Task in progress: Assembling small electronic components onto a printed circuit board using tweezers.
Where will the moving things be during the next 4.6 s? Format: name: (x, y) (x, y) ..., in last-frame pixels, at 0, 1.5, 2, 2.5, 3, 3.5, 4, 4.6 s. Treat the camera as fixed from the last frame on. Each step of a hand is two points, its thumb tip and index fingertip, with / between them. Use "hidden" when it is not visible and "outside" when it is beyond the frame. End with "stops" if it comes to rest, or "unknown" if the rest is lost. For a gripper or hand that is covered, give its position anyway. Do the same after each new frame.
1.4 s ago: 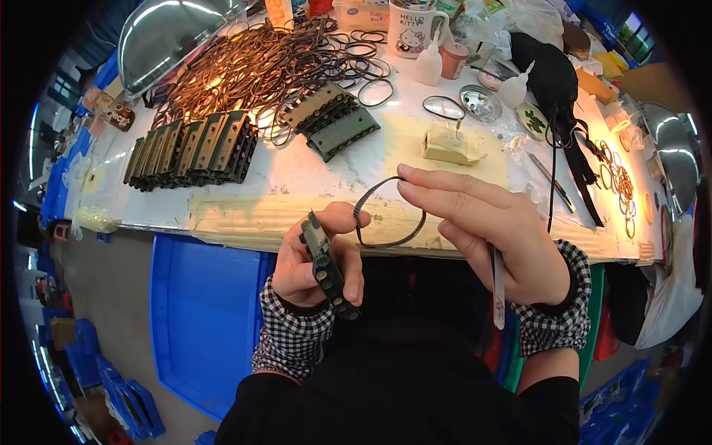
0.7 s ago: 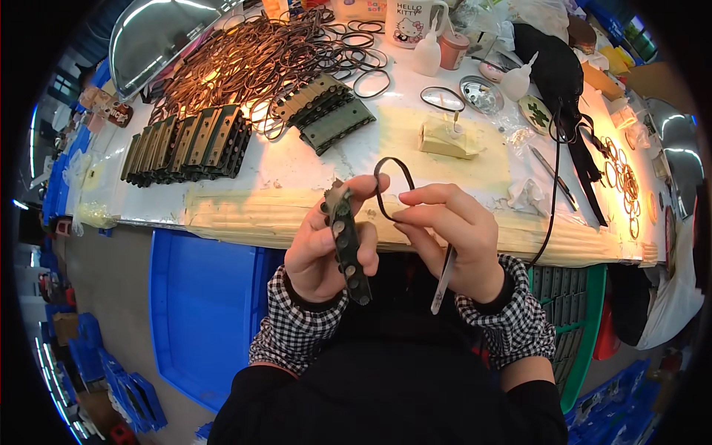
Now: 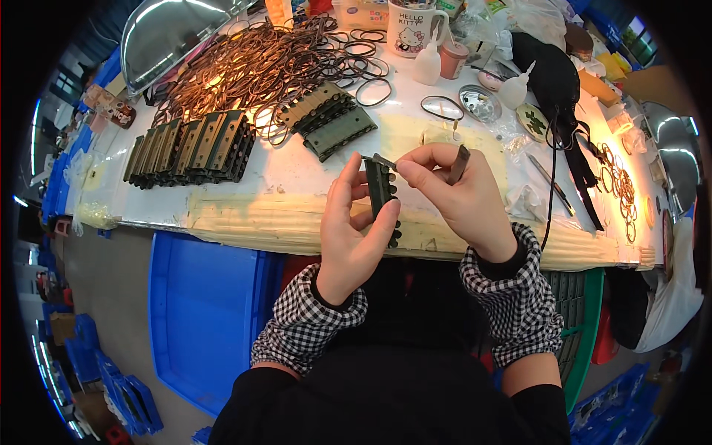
dark green model tank chassis: (382, 198) (384, 185) (378, 188) (371, 197) (392, 224) (400, 236) (406, 244) (414, 245)
black rubber track loop: (386, 164) (395, 149) (391, 148) (387, 145) (412, 213) (422, 229) (427, 233) (434, 238)
metal tweezers: (458, 167) (423, 115) (417, 146) (421, 188) (469, 204) (457, 245) (491, 230) (474, 257)
left hand: (396, 208)/(359, 157) (403, 201)/(357, 153) (393, 204)/(353, 157) (370, 202)/(356, 158) (371, 227)/(399, 188) (388, 221)/(414, 209) (394, 227)/(421, 233) (412, 241)/(431, 234)
right hand: (405, 167)/(404, 171) (402, 156)/(413, 160) (398, 178)/(403, 183) (404, 182)/(407, 168) (421, 184)/(416, 169) (424, 199)/(432, 192) (442, 194)/(443, 195) (437, 209)/(441, 204)

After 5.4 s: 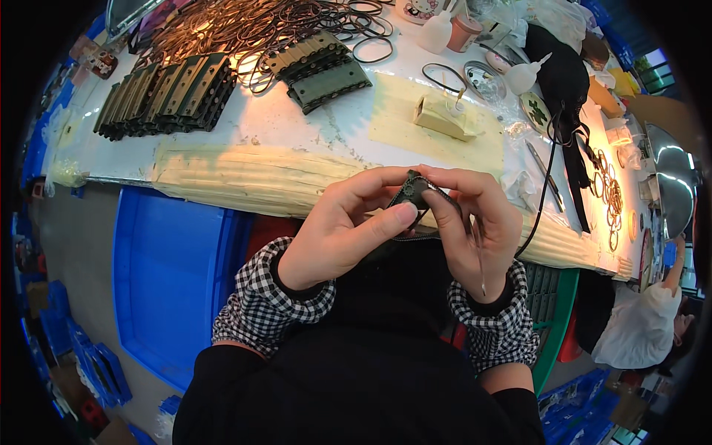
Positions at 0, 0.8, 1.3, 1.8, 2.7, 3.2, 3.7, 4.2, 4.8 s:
dark green model tank chassis: (405, 202) (412, 198) (414, 199) (419, 202) (424, 204) (422, 204) (422, 204) (420, 210) (420, 200)
black rubber track loop: (426, 211) (419, 216) (421, 220) (426, 226) stops
metal tweezers: (478, 249) (477, 247) (478, 241) (474, 244) (473, 250) (490, 245) (490, 243) (467, 263) (472, 258)
left hand: (405, 214)/(422, 172) (408, 201)/(417, 167) (410, 208)/(418, 173) (417, 215)/(424, 175) (421, 209)/(427, 176) (417, 213)/(427, 179) (417, 216)/(428, 180) (416, 221)/(427, 192) (416, 209)/(422, 177)
right hand: (429, 193)/(432, 173) (432, 188)/(431, 178) (435, 185)/(436, 178) (441, 189)/(444, 182) (440, 189)/(448, 184) (440, 194)/(437, 175) (440, 195)/(438, 182) (437, 204)/(435, 190) (433, 200)/(433, 189)

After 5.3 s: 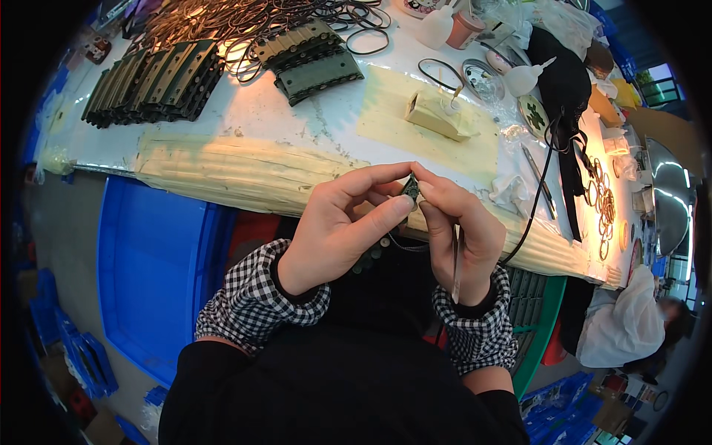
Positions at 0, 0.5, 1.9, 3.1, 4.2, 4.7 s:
dark green model tank chassis: (406, 194) (406, 199) (409, 195) (411, 201) (416, 213) (414, 206)
metal tweezers: (457, 260) (461, 261) (445, 273) (470, 251) (453, 261) (459, 263)
left hand: (403, 205)/(410, 168) (397, 217)/(411, 175) (407, 206)/(415, 169) (415, 219)/(424, 172) (425, 233)/(431, 179) (422, 226)/(428, 177)
right hand: (419, 202)/(421, 187) (423, 198)/(428, 184) (422, 203)/(426, 193) (429, 191)/(434, 178) (438, 189)/(443, 187) (433, 193)/(439, 186)

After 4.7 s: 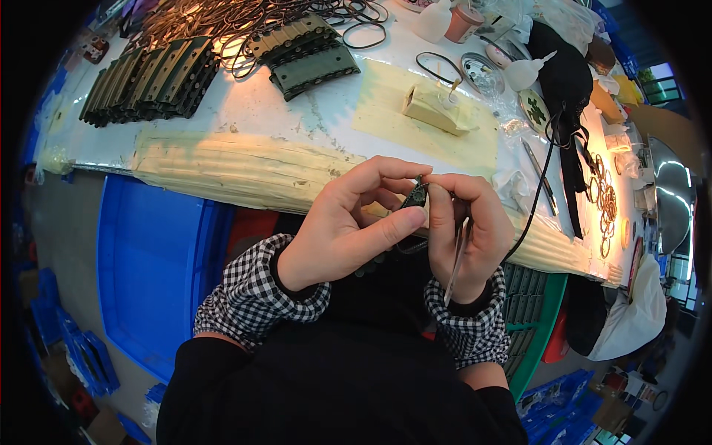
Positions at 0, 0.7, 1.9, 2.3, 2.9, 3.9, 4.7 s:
dark green model tank chassis: (411, 201) (411, 192) (410, 204) (409, 204) (409, 190) (392, 168) (393, 158)
black rubber track loop: (417, 225) (417, 221) (419, 226) (417, 226) (416, 222) (409, 165) (401, 164)
metal tweezers: (457, 260) (453, 266) (466, 262) (461, 265) (451, 267) (432, 265) (441, 239)
left hand: (419, 222)/(426, 171) (407, 205)/(418, 167) (414, 223)/(429, 179) (416, 221)/(428, 180) (415, 206)/(421, 161) (399, 130)/(395, 122) (401, 120)/(397, 111)
right hand: (430, 188)/(437, 181) (426, 196)/(432, 187) (431, 199)/(436, 189) (430, 200)/(435, 192) (427, 200)/(429, 187) (412, 209)/(418, 191) (409, 208)/(418, 200)

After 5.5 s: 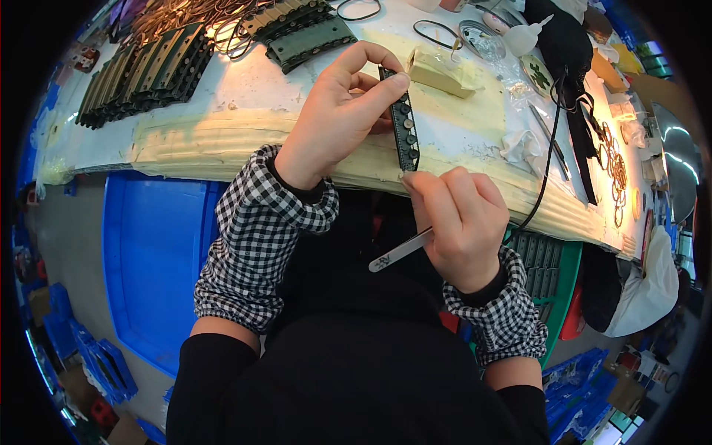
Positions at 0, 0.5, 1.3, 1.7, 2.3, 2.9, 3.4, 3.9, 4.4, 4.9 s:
dark green model tank chassis: (402, 122) (399, 119) (397, 125) (398, 127) (408, 201) (411, 172) (407, 160) stops
black rubber track loop: (402, 126) (399, 122) (395, 128) (396, 130) (409, 202) (412, 176) (407, 164) (411, 158) stops
metal tweezers: (405, 248) (400, 241) (480, 195) (481, 198) (509, 191) (506, 189) (499, 187) (494, 200) (494, 191) (503, 189)
left hand: (407, 81)/(401, 74) (403, 81)/(399, 73) (398, 82)/(395, 73) (401, 83)/(397, 71) (425, 190)/(411, 144) (430, 192)/(431, 154) (405, 170)/(411, 142) (403, 165)/(405, 141) stops
right hand: (424, 195)/(418, 174) (415, 195)/(404, 158) (425, 178)/(411, 171) (431, 178)/(411, 181) (450, 176)/(429, 154) (450, 171)/(441, 160) (468, 148)/(444, 139) (455, 192)/(471, 169) (456, 186)/(463, 167) (455, 181)/(462, 164)

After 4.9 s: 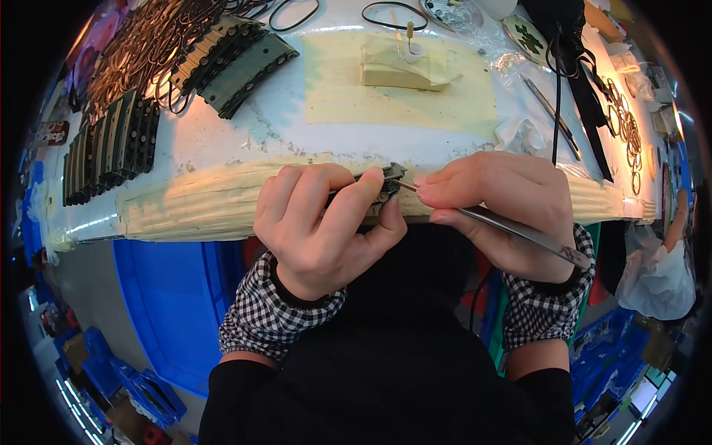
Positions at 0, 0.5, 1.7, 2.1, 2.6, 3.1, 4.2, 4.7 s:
dark green model tank chassis: (383, 184) (378, 183) (344, 111) (357, 113) (358, 115) (362, 114) (363, 115) (356, 114)
black rubber track loop: (387, 188) (381, 185) (345, 116) (360, 117) (363, 119) (366, 118) (367, 119) (335, 105)
metal tweezers: (495, 220) (491, 210) (456, 65) (519, 77) (484, 67) (485, 67) (479, 69) (535, 60)
thin glue applicator needle: (409, 37) (409, 37) (411, 24) (410, 54) (382, 75) (386, 66) (393, 67) (452, 10)
left hand: (377, 195)/(372, 177) (374, 190)/(368, 172) (341, 122)/(332, 100) (348, 135)/(340, 107) (350, 135)/(339, 105) (351, 138)/(342, 106) (356, 137)/(346, 107) (319, 100)/(318, 94)
right hand: (435, 217)/(441, 196) (436, 199)/(441, 181) (420, 43)/(427, 22) (443, 41)/(448, 41) (424, 45)/(417, 57) (428, 39)/(419, 55) (423, 51)/(420, 58) (466, 25)/(481, 19)

